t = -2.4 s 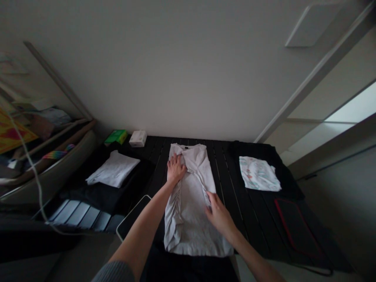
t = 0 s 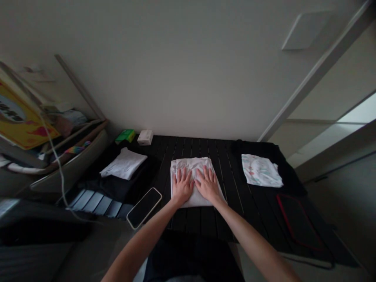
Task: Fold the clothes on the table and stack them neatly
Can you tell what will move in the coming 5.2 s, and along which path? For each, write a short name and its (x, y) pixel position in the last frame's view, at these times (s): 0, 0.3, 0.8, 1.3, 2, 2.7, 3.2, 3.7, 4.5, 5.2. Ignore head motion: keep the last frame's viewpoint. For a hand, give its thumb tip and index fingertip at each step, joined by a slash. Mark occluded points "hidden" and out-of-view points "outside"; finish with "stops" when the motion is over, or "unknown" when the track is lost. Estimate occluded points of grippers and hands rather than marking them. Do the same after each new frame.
white T-shirt: (194, 180) (196, 178) (201, 190) (297, 206) (279, 171) (275, 177) stops
small gray buttoned shirt: (125, 164) (125, 164) (125, 164) (125, 164) (125, 164) (123, 163) (166, 172) (208, 192) (219, 180) (210, 191)
left hand: (192, 179)/(190, 168) (189, 181)/(186, 170) (186, 188)/(183, 177) (236, 183)/(240, 174) (220, 194)/(220, 183) (134, 171)/(134, 172) (177, 188)/(180, 183) (191, 181)/(190, 173) (228, 203)/(231, 197) (196, 183)/(193, 179)
right hand: (197, 179)/(198, 168) (201, 178)/(207, 169) (205, 187)/(206, 178) (250, 177)/(242, 169) (244, 178)/(248, 170) (243, 178)/(247, 171) (243, 179)/(247, 171) (244, 179)/(248, 171) (223, 195)/(221, 190) (217, 190)/(218, 175)

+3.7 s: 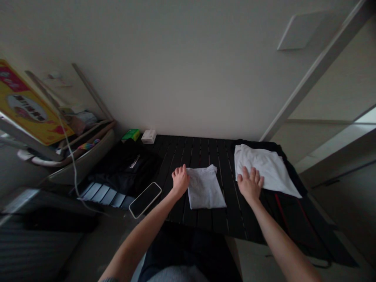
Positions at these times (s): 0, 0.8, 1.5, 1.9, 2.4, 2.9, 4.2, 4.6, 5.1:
small gray buttoned shirt: (204, 187) (210, 173) (202, 183) (196, 186) (199, 181) (197, 191) (199, 230) (206, 201) (199, 204)
left hand: (189, 177)/(188, 169) (215, 191)/(219, 187) (188, 174)/(186, 171) (188, 177)/(188, 173) (188, 185)/(176, 171) (180, 192)/(176, 184) (182, 226)/(195, 231) (155, 182)/(167, 172) (160, 161)/(164, 160)
right hand: (241, 176)/(245, 169) (214, 187)/(213, 182) (209, 182)/(211, 170) (200, 187)/(203, 171) (213, 181)/(210, 167) (222, 187)/(215, 187) unknown

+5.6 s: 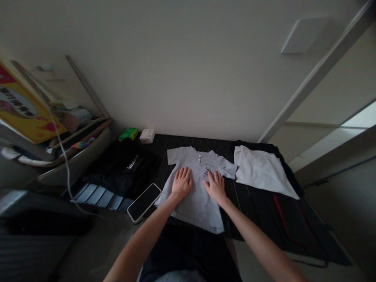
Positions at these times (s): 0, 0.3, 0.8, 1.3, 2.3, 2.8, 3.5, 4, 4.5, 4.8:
small gray buttoned shirt: (199, 186) (200, 184) (201, 186) (200, 188) (209, 185) (209, 187) (198, 188) (196, 188) (196, 191) (197, 193)
left hand: (192, 179)/(191, 170) (198, 189)/(192, 177) (198, 186)/(193, 175) (175, 168)/(171, 163) (201, 170)/(200, 160) (201, 175)/(201, 166) (190, 171)/(189, 160) (196, 175)/(195, 165) (191, 244)/(200, 218) (189, 232)/(200, 224)
right hand: (206, 180)/(210, 171) (205, 179)/(206, 168) (212, 183)/(213, 172) (168, 244)/(165, 215) (187, 233)/(190, 207) (220, 173)/(226, 168) (190, 169)/(189, 163) (202, 198)/(200, 183) (216, 241)/(204, 211) (226, 230)/(211, 226)

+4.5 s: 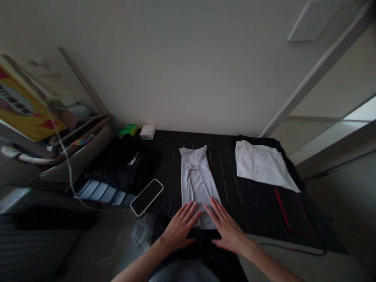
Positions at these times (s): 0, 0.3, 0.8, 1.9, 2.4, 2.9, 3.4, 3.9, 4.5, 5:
small gray buttoned shirt: (197, 186) (198, 186) (200, 193) (231, 174) (267, 162) stops
black SUNDAY FUNDAY T-shirt: (128, 158) (128, 158) (128, 158) (128, 158) (128, 158) (130, 156) (150, 162) (194, 186) (196, 194) (211, 180)
left hand: (193, 235)/(202, 211) (191, 224)/(202, 217) (188, 182)/(190, 176) (225, 175)/(231, 164) (222, 181)/(230, 171) (145, 164)/(143, 160) (160, 164)/(162, 167) (185, 173)/(186, 163) (186, 192)/(192, 185) (203, 196)/(198, 175)
right hand: (217, 232)/(205, 205) (227, 222)/(212, 218) (216, 180)/(208, 176) (246, 179)/(238, 161) (265, 166)/(264, 160) (251, 173)/(253, 163) (218, 177)/(216, 167) (211, 183)/(208, 172) (207, 190)/(204, 184) (216, 178)/(214, 173)

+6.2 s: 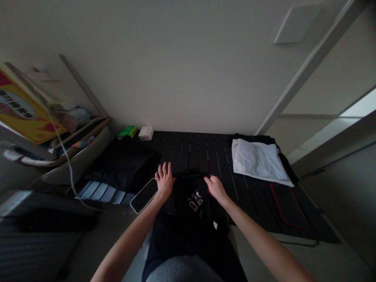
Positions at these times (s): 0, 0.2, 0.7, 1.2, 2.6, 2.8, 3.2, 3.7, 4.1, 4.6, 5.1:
black SUNDAY FUNDAY T-shirt: (194, 200) (201, 189) (204, 186) (195, 182) (196, 179) (195, 179) (197, 180) (197, 181) (195, 181) (203, 182) (207, 181)
left hand: (173, 178)/(170, 164) (173, 169)/(171, 158) (203, 188)/(205, 180) (172, 174)/(173, 163) (165, 159)/(163, 155) (164, 159)/(163, 156) (164, 159)/(163, 157) (164, 159)/(163, 157) (164, 159)/(165, 157) (190, 147)/(189, 147) (203, 169)/(202, 161)
right hand: (206, 177)/(205, 182) (225, 176)/(225, 179) (209, 179)/(208, 169) (207, 169)/(211, 160) (184, 192)/(183, 185) (191, 192)/(188, 189) (208, 201)/(208, 193) (191, 197)/(191, 190) (184, 195)/(184, 198) (194, 205)/(195, 208) (188, 215)/(189, 196)

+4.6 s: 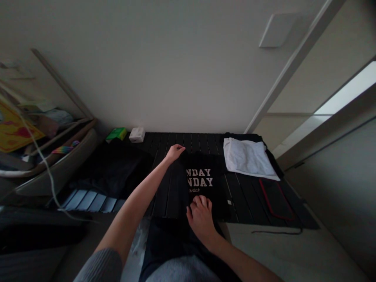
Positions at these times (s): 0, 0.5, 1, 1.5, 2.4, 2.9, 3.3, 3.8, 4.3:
black SUNDAY FUNDAY T-shirt: (197, 183) (201, 183) (202, 184) (188, 186) (186, 188) (184, 190) (183, 191) (185, 200) (185, 183)
left hand: (184, 148)/(182, 149) (197, 170)/(195, 161) (197, 176)/(197, 165) (186, 174)/(185, 163) (181, 170)/(185, 168) (178, 180)/(181, 171) (181, 232)/(185, 202) (172, 219)/(188, 214) (182, 182)/(178, 170)
right hand: (190, 207)/(190, 210) (184, 218)/(184, 198) (212, 175)/(219, 169) (187, 173)/(191, 162) (204, 194)/(195, 184) (187, 223)/(183, 207) (199, 225)/(187, 205) (205, 217)/(198, 223) (185, 186)/(187, 174)

